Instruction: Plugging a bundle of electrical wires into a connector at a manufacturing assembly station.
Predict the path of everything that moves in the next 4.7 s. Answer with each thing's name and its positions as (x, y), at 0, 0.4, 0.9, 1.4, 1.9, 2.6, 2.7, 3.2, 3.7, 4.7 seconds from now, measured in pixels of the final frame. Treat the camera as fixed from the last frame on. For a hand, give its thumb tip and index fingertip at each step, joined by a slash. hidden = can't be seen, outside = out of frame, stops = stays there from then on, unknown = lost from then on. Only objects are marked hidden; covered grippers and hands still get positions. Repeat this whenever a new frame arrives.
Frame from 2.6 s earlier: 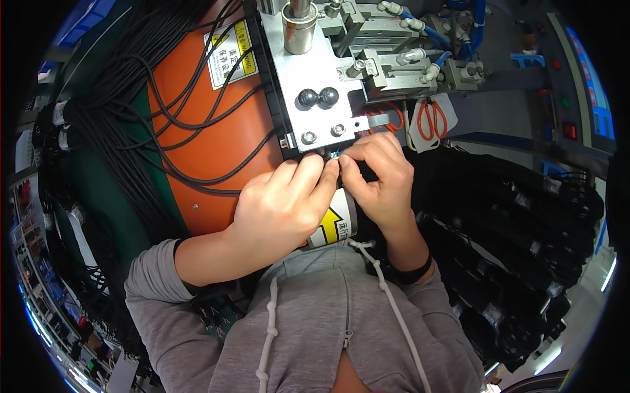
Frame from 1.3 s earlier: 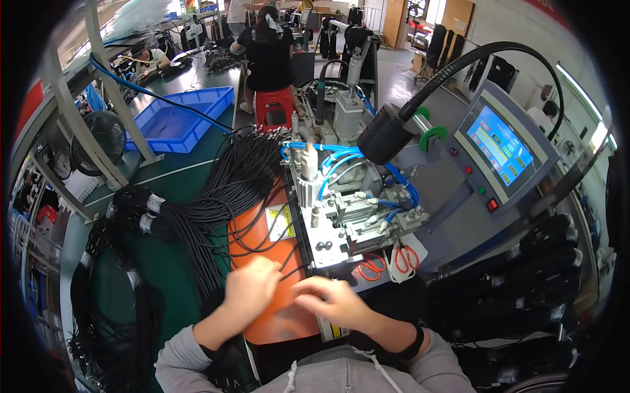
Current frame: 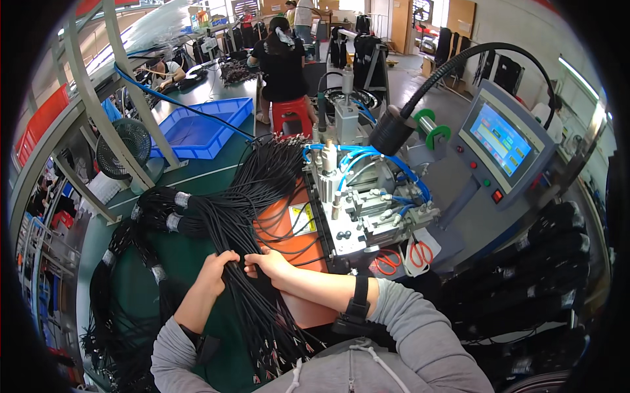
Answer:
bundle of black cables with colored wire ends: (239, 270) (275, 262) (295, 248) (305, 254) (307, 250) (303, 257) (303, 257) (297, 267) (295, 267) (305, 252)
left hand: (238, 255)/(239, 257) (223, 262)/(229, 262) (319, 290)/(339, 270) (341, 289)/(349, 275) (350, 284)/(349, 271) (347, 282)/(347, 274) (344, 283)/(347, 273) (345, 291)/(353, 278) (341, 290)/(353, 275) (346, 284)/(352, 268)
right hand: (245, 253)/(247, 255) (267, 276)/(266, 275) (343, 295)/(330, 298) (369, 287)/(371, 275) (352, 277)/(358, 267) (360, 273)/(364, 268) (362, 273)/(366, 270) (362, 274)/(367, 275) (361, 274)/(364, 275) (356, 287)/(362, 277)

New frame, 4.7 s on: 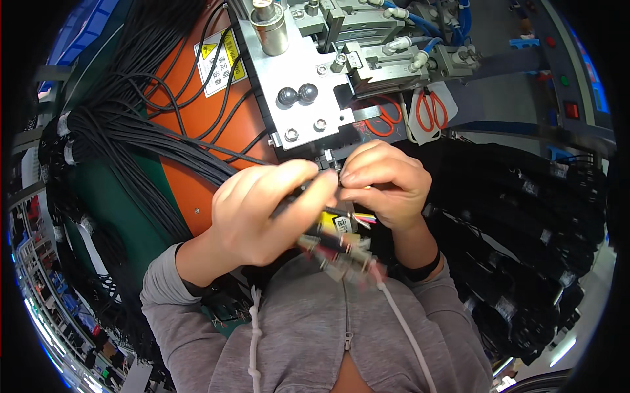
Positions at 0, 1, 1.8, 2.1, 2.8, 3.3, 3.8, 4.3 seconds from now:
bundle of black cables with colored wire ends: (204, 165) (209, 166) (210, 167) (202, 166) (186, 157) (201, 165) (206, 167) (215, 172)
left hand: (315, 194)/(327, 167) (310, 186)/(324, 168) (305, 180)/(327, 154) (302, 181)/(310, 164) (320, 194)/(328, 172) (317, 187)/(315, 169) (309, 184)/(313, 168) (312, 192)/(328, 165)
right hand: (335, 191)/(346, 176) (347, 166)/(357, 169) (336, 155)/(343, 157) (335, 146)/(341, 147) (336, 188)/(344, 177) (328, 184)/(344, 168) (333, 167)/(350, 172) (345, 157)/(354, 159)

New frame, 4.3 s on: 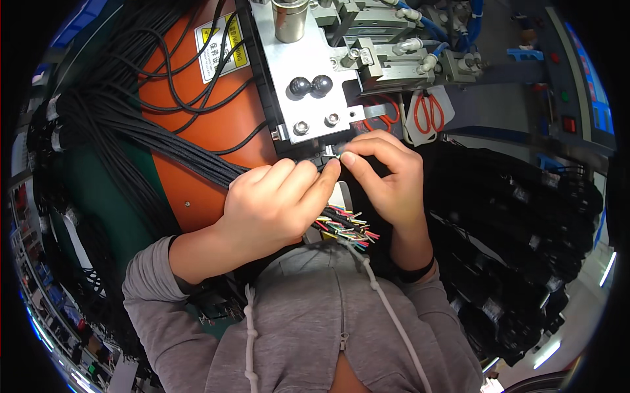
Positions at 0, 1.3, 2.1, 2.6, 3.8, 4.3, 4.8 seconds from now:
bundle of black cables with colored wire ends: (207, 165) (188, 162) (195, 159) (199, 164) (205, 167) (200, 160) (196, 161)
left hand: (307, 190)/(325, 162) (290, 187)/(300, 162) (315, 185)/(311, 172) (308, 190)/(312, 170) (308, 185)/(325, 158) (300, 176)/(320, 152) (292, 187)/(301, 162)
right hand: (342, 155)/(352, 157) (321, 189)/(325, 175) (329, 175)/(340, 165) (342, 173)/(353, 168) (342, 146)/(345, 147) (330, 149)/(338, 150) (328, 191)/(335, 174)

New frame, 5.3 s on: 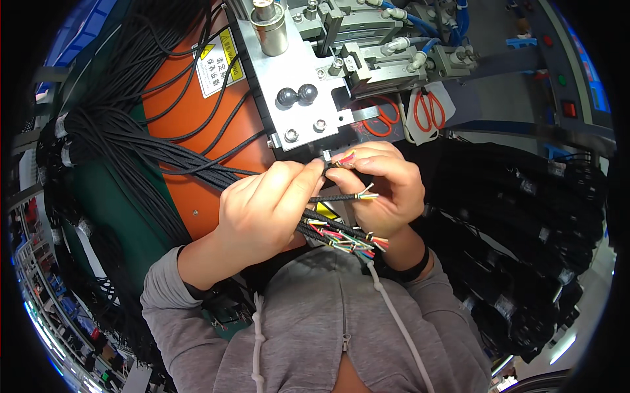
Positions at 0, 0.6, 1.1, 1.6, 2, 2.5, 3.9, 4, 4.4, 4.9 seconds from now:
bundle of black cables with colored wire ends: (202, 169) (203, 172) (207, 172) (207, 182) (204, 171) (202, 169) (207, 181) (208, 184) (204, 174) (201, 172)
left hand: (318, 188)/(316, 162) (311, 192)/(313, 176) (311, 197)/(331, 171) (305, 193)/(318, 162) (304, 179)/(319, 157) (310, 192)/(316, 170) (303, 195)/(323, 161) (304, 196)/(322, 163) (300, 186)/(320, 158) (300, 188)/(300, 170)
right hand: (328, 178)/(359, 156) (336, 172)/(346, 164) (346, 172)/(355, 169) (339, 155)/(346, 159) (331, 151)/(340, 151) (340, 204)/(349, 189) (340, 156)/(344, 157) (339, 155)/(344, 155) (336, 153)/(340, 155) (328, 197)/(332, 191)

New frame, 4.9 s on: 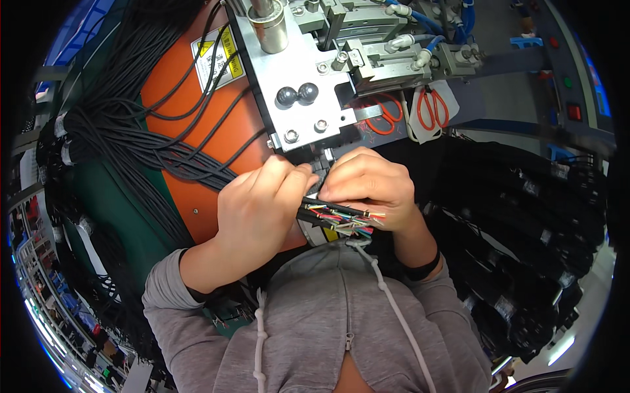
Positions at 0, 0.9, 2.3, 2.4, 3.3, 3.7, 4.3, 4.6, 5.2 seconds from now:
bundle of black cables with colored wire ends: (202, 170) (204, 169) (210, 180) (209, 180) (205, 169) (210, 169) (205, 168) (206, 170) (211, 176)
left hand: (302, 187)/(302, 168) (322, 200)/(322, 173) (306, 193)/(325, 158) (305, 193)/(323, 158) (305, 184)/(315, 161) (321, 191)/(322, 172) (324, 195)/(321, 179) (307, 192)/(316, 173) (306, 190)/(326, 160)
right hand: (331, 196)/(334, 190) (326, 189)/(344, 178) (342, 153)/(345, 152) (342, 153)/(345, 153) (351, 190)/(363, 183) (325, 193)/(343, 180) (327, 194)/(347, 175) (338, 175)/(353, 167) (342, 150)/(348, 150)

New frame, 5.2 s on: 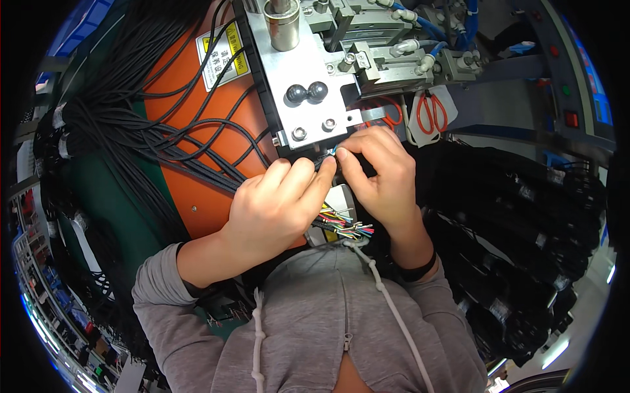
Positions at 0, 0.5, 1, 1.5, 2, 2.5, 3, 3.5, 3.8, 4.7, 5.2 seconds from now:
bundle of black cables with colored wire ends: (210, 175) (205, 169) (200, 169) (198, 161) (201, 168) (208, 170) (207, 172) (206, 179) (206, 176) (194, 163) (200, 164)
left hand: (305, 191)/(327, 161) (306, 179)/(322, 155) (289, 186)/(293, 168) (318, 199)/(329, 175) (313, 194)/(314, 175) (312, 197)/(325, 171) (311, 196)/(335, 177) (302, 185)/(330, 159) (299, 187)/(327, 159) (299, 190)/(314, 165) (322, 193)/(330, 169)
right hand: (342, 152)/(348, 152) (337, 153)/(343, 154) (335, 171)/(342, 159) (346, 196)/(355, 175) (331, 178)/(346, 163) (347, 171)/(358, 167) (348, 175)/(356, 176) (345, 157)/(349, 158) (342, 152)/(346, 154) (324, 203)/(327, 192) (335, 197)/(345, 178)

